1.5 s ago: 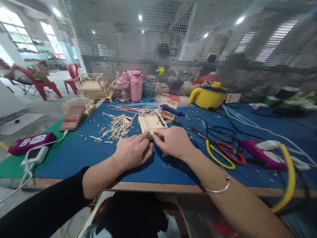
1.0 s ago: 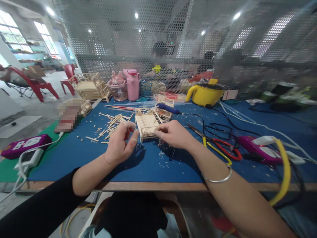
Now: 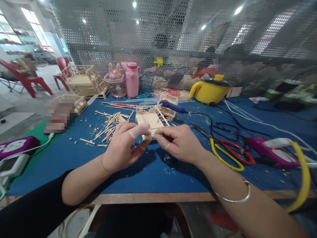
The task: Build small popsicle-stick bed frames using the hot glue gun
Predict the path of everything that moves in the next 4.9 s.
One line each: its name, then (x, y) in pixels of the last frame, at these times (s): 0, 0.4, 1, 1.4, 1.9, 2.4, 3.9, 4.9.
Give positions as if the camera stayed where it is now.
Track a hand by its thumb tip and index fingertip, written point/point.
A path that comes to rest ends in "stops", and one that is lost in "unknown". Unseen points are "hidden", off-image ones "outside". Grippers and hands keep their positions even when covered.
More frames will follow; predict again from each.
left hand: (146, 141)/(152, 125) (142, 136)/(142, 122) (146, 138)/(139, 111) (143, 129)/(133, 108) (146, 132)/(138, 112) (142, 137)/(137, 115) (148, 135)/(142, 115) (149, 135)/(141, 117)
right hand: (156, 136)/(153, 139) (156, 133)/(153, 133) (153, 134)/(153, 141) (172, 119)/(166, 115) (154, 134)/(152, 133) (157, 132)/(155, 133) (157, 137)/(150, 135) (155, 138)/(148, 135)

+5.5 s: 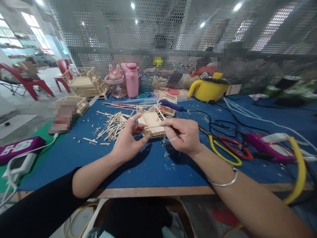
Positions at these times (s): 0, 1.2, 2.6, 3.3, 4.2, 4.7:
left hand: (149, 136)/(142, 115) (133, 123)/(129, 107) (94, 99)/(98, 105) (103, 101)/(103, 117) (153, 148)/(149, 146) (125, 115)/(118, 101)
right hand: (167, 128)/(158, 127) (180, 114)/(172, 116) unknown

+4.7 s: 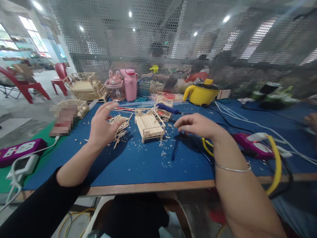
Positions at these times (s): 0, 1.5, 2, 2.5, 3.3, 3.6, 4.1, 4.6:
left hand: (125, 117)/(118, 105) (144, 133)/(144, 121) (138, 129)/(134, 111) (146, 133)/(141, 114) (147, 131)/(140, 116) (135, 128)/(136, 113) (140, 136)/(141, 122) (137, 139)/(142, 123)
right hand: (177, 130)/(175, 128) (149, 132)/(149, 135) (150, 132)/(151, 135) (149, 131)/(150, 135) (153, 131)/(152, 132) (162, 123)/(160, 127) (147, 133)/(148, 132) (143, 133)/(144, 133)

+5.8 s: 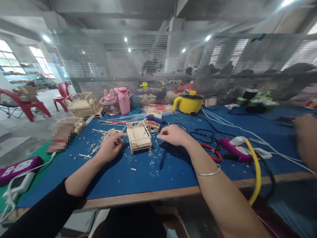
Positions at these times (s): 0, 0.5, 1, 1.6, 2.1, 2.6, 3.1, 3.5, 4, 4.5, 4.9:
left hand: (124, 141)/(127, 137) (127, 140)/(134, 138) (124, 141)/(133, 135) (129, 145)/(128, 133) (128, 142)/(125, 134) (125, 136)/(124, 137) (118, 131)/(118, 134) (128, 144)/(125, 126) (130, 142)/(127, 125) (131, 140)/(127, 128) (131, 140)/(127, 128)
right hand: (159, 137)/(162, 138) (158, 141)/(158, 142) (149, 134)/(150, 134) (133, 147)/(132, 147) (132, 147)/(131, 147) (132, 145)/(132, 148) (135, 143)/(134, 145) (135, 142)/(134, 144) (134, 141)/(134, 144) (140, 139)/(137, 137) (135, 143)/(131, 142)

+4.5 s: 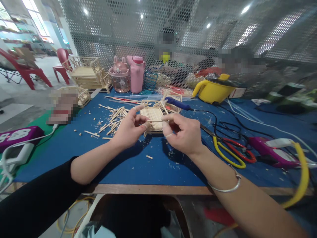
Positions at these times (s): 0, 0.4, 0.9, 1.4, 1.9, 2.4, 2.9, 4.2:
right hand: (166, 124)/(160, 122) (156, 129)/(150, 126) (155, 129)/(150, 127) (165, 122)/(160, 117) (153, 121)/(146, 108) (153, 122)/(146, 113) (155, 124)/(148, 112) (155, 124)/(147, 113)

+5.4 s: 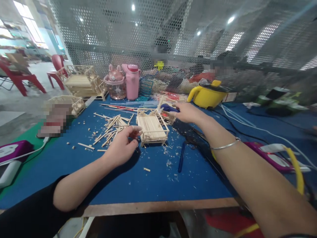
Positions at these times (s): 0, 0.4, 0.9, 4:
blue hot glue gun: (170, 108) (180, 98) (183, 136) hidden
left hand: (135, 143)/(142, 131) (144, 146)/(146, 137) (145, 144)/(146, 137) (147, 137)/(145, 132)
right hand: (167, 113)/(170, 110) (171, 101)/(174, 108) (190, 147)/(182, 136) unknown

